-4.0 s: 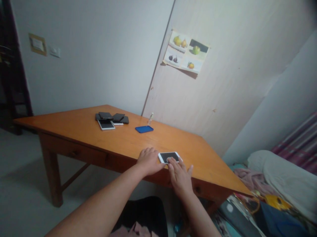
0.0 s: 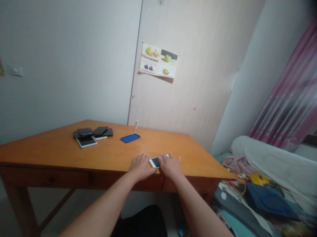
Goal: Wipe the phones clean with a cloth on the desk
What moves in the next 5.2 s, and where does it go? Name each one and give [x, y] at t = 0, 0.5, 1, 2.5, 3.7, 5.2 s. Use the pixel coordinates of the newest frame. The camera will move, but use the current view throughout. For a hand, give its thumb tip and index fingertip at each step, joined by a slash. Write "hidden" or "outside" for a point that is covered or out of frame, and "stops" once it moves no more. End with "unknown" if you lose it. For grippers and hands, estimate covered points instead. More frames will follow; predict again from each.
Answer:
right hand: [160, 157]/[158, 158] [163, 160]/[161, 159] [163, 157]/[162, 157] [162, 164]/[161, 162] [154, 164]/[152, 163] [155, 160]/[152, 159]

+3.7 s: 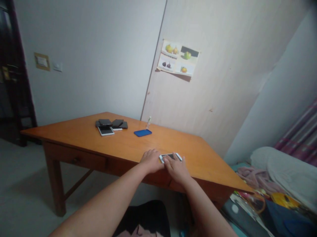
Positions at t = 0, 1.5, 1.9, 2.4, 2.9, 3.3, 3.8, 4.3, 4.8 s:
white smartphone with black screen: [170, 157] [171, 158] [170, 158] [170, 158] [163, 150] [159, 143] [160, 141] stops
left hand: [166, 164]/[161, 160] [165, 164]/[161, 159] [166, 165]/[161, 160] [167, 166]/[161, 159] [161, 156]/[155, 152] [159, 149]/[151, 145] [157, 147]/[154, 140] [155, 147]/[154, 138] [155, 147]/[154, 137]
right hand: [164, 160]/[162, 159] [165, 157]/[162, 155] [169, 158]/[167, 156] [173, 160]/[172, 157] [162, 152]/[160, 152] [159, 144]/[157, 144] [157, 143]/[155, 141] [156, 141]/[154, 140] [156, 142]/[153, 139]

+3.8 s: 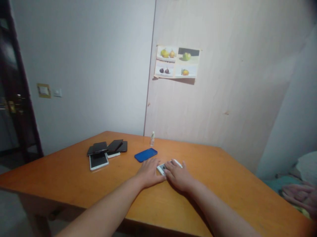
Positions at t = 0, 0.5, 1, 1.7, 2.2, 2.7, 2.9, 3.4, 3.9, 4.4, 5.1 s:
small grey cleaning cloth: [164, 169] hidden hidden [176, 165] [179, 166] [178, 166] [165, 170] [163, 169] hidden hidden [171, 165]
right hand: [165, 172]/[163, 167] [164, 169]/[161, 164] [163, 170]/[160, 164] [173, 170]/[174, 164] [176, 173]/[176, 168] [174, 171]/[175, 168] [165, 176]/[163, 173] [165, 174]/[162, 169] [161, 171]/[160, 163] [161, 172]/[160, 164] [169, 170]/[170, 165]

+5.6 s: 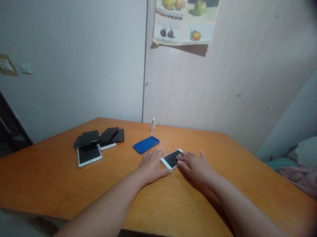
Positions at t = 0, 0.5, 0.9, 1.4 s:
small grey cleaning cloth: [178, 157] [179, 160] [171, 164] [172, 165]
right hand: [178, 163]/[176, 159] [181, 164]/[178, 164] [175, 167]/[173, 170] [176, 169]/[174, 171]

